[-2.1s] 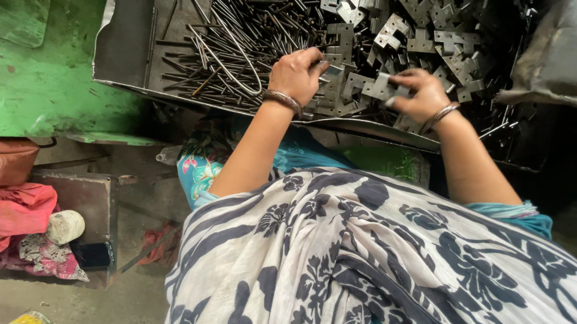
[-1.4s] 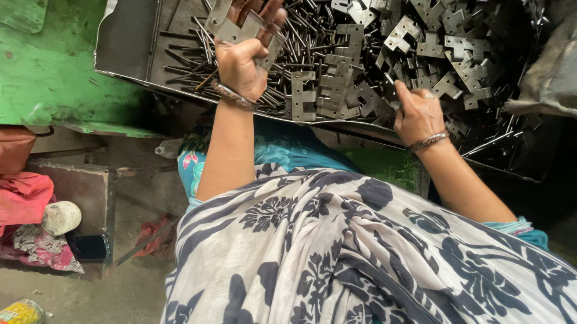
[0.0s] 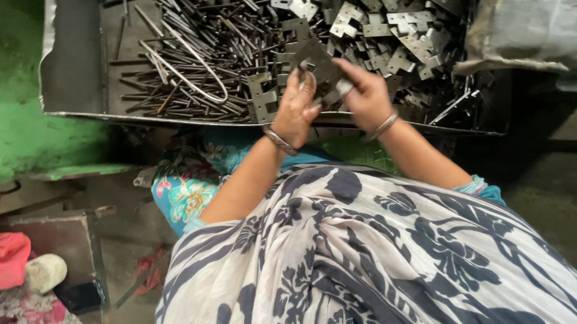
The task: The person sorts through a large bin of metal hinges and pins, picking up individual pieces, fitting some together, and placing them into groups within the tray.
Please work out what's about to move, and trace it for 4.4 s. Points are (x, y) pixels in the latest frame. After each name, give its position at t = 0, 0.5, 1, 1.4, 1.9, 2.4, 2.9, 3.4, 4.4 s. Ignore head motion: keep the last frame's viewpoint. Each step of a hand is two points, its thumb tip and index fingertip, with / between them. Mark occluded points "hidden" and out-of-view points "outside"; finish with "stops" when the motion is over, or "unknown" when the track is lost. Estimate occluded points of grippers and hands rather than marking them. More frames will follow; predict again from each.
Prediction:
notched steel hinge leaf: (261, 96) (269, 98) (261, 111) (259, 124) (200, 69) (249, 62) (395, 49) hidden hidden
notched steel hinge leaf: hidden hidden (414, 32) (413, 40) (398, 43) (384, 45) (398, 58) hidden hidden
notched steel hinge leaf: hidden hidden hidden hidden hidden hidden hidden (295, 74) (271, 47)
left hand: (300, 75)/(307, 65) (270, 94)/(247, 74) (260, 100)/(253, 96) (263, 122)/(245, 105) (218, 67)/(216, 43) (250, 36)/(260, 31) (318, 69)/(305, 41) (293, 86)/(298, 75) (263, 56)/(263, 45)
right hand: (343, 86)/(334, 62) (527, 9)/outside (419, 57)/(421, 48) (430, 50)/(427, 25) (416, 60)/(404, 45) (386, 63)/(390, 38) (412, 43)/(408, 37) (491, 34)/(492, 5) (421, 60)/(417, 48)

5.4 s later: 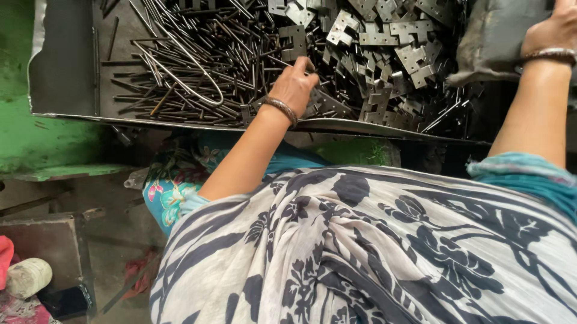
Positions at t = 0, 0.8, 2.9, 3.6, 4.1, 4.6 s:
notched steel hinge leaf: (308, 70) (248, 35) hidden hidden hidden hidden
notched steel hinge leaf: hidden hidden (260, 105) (264, 80) (270, 46) (253, 63)
left hand: (301, 92)/(311, 80) (249, 33)/(246, 21) (264, 123)/(242, 99) (257, 83)/(250, 79) (260, 53)/(261, 44) (264, 45)/(268, 45)

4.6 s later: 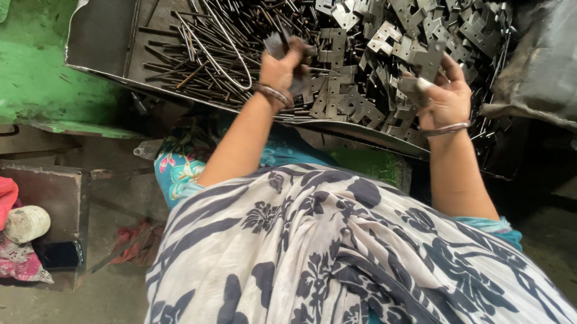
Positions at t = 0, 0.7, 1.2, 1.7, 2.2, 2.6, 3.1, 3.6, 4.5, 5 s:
notched steel hinge leaf: hidden (331, 56) (309, 41) (306, 67) (296, 67) (296, 57) (284, 50) (264, 45) hidden hidden
notched steel hinge leaf: hidden hidden hidden (415, 66) (419, 69) (414, 74) (430, 76) (430, 85) hidden hidden
notched steel hinge leaf: hidden hidden hidden hidden (302, 92) (302, 92) (302, 92) (302, 92) (304, 85) (319, 65)
left hand: (303, 47)/(307, 48) (334, 60)/(328, 34) (310, 46)/(313, 27) (295, 69)/(296, 60) (287, 66)/(294, 58) (291, 60)/(293, 55) (293, 59)/(281, 49) (283, 49)/(281, 47) (301, 97)/(286, 78) (317, 67)/(323, 51)
right hand: (420, 83)/(438, 52) outside (424, 73)/(420, 35) (432, 77)/(428, 65) (429, 81)/(446, 53) (428, 76)/(435, 63) (443, 65)/(446, 60) (440, 71)/(440, 64) unknown

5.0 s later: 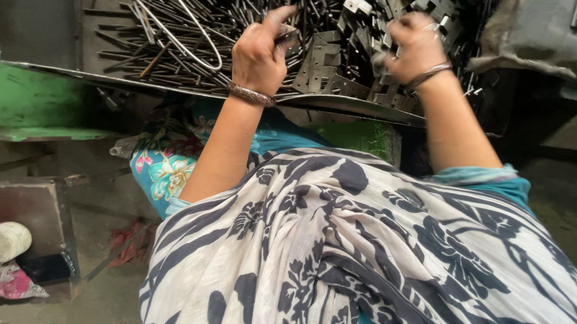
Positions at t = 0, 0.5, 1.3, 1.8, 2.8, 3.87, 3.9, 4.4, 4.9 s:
notched steel hinge leaf: (287, 38) (207, 33) (282, 57) (495, 8) hidden hidden hidden hidden hidden
notched steel hinge leaf: (386, 54) (377, 46) (318, 44) (500, 8) hidden hidden hidden hidden hidden
notched steel hinge leaf: hidden hidden hidden (311, 58) (220, 25) (225, 42) (230, 49) (298, 77) hidden
notched steel hinge leaf: hidden hidden hidden hidden (389, 51) (371, 40) (369, 37) (303, 78) hidden
left hand: (285, 40)/(289, 21) outside (281, 34)/(287, 26) (315, 79)/(298, 47) (205, 24)/(198, 14) (217, 13)/(225, 13) (214, 10)/(224, 11) (276, 43)/(314, 56) (288, 54)/(270, 36)
right hand: (382, 59)/(393, 34) (388, 48)/(383, 34) (326, 61)/(320, 31) outside (407, 54)/(415, 46) (371, 50)/(378, 20) (367, 50)/(375, 17) (316, 111)/(301, 69) outside

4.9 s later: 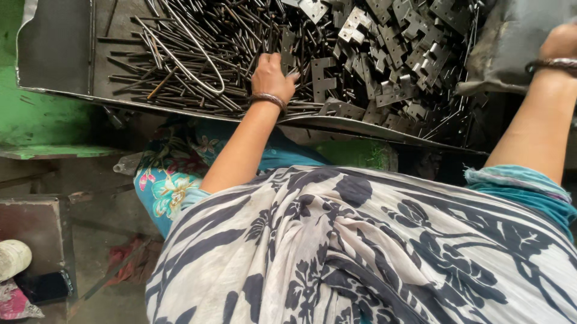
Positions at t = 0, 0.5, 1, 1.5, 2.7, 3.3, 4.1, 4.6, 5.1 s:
notched steel hinge leaf: (288, 52) (282, 65) (280, 60) (221, 44) hidden hidden hidden hidden hidden
notched steel hinge leaf: hidden (343, 23) (388, 56) (430, 50) hidden hidden hidden hidden hidden
notched steel hinge leaf: (322, 79) (322, 79) (322, 79) (322, 79) (314, 75) (258, 42) (284, 57) (395, 48) (502, 41)
notched steel hinge leaf: hidden hidden hidden hidden hidden (396, 79) (414, 51) (401, 58) (505, 44)
notched steel hinge leaf: (343, 109) (343, 109) (343, 109) (343, 109) (343, 109) (343, 109) (343, 109) (343, 109) (351, 91)
left hand: (295, 75)/(279, 59) (266, 66)/(262, 58) (290, 71)/(280, 53) (255, 46)/(252, 38) (310, 79)/(302, 69) (266, 64)/(252, 35) (299, 51)/(308, 49) (351, 79)/(346, 62) (329, 84)/(327, 78)
right hand: (538, 20)/(549, 3) (359, 53)/(337, 19) (395, 55)/(392, 49) (438, 63)/(447, 39) (495, 35)/(497, 9) (402, 82)/(397, 75) (417, 55)/(418, 33) (415, 54)/(420, 28) (481, 51)/(481, 21)

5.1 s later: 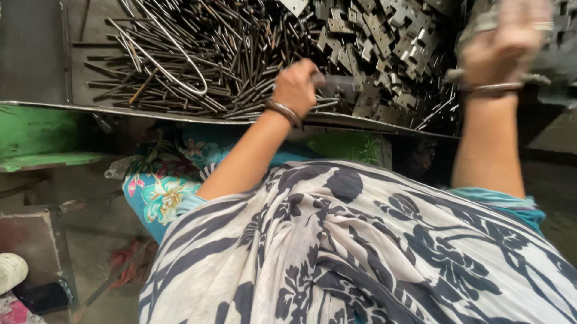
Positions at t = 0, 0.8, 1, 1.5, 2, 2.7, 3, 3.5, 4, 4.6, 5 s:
notched steel hinge leaf: (335, 85) (218, 42) (289, 69) (260, 41) (402, 18) hidden hidden hidden hidden hidden hidden
notched steel hinge leaf: hidden (402, 44) (392, 52) (416, 42) (410, 28) hidden hidden hidden hidden hidden hidden
notched steel hinge leaf: hidden hidden hidden hidden hidden (324, 16) (318, 29) (246, 19) (318, 41) (326, 41) (387, 42)
notched steel hinge leaf: hidden hidden hidden hidden hidden (388, 55) (386, 57) (376, 61) (412, 54) (333, 52) (397, 44)
left hand: (314, 78)/(313, 72) outside/(229, 2) (286, 55)/(296, 44) (278, 20)/(285, 15) (371, 43)/(359, 30) (328, 48)/(326, 34) (304, 38)/(300, 23) (286, 38)/(281, 8) (303, 43)/(303, 47) (324, 23)/(340, 33) outside
right hand: (467, 38)/(466, 8) (414, 44)/(405, 32) (403, 50)/(400, 44) (414, 34)/(424, 12) (419, 35)/(419, 14) (376, 72)/(391, 35) (381, 63)/(381, 44) (373, 60)/(375, 35) (410, 52)/(417, 29) (343, 82)/(325, 41) (404, 56)/(402, 26)

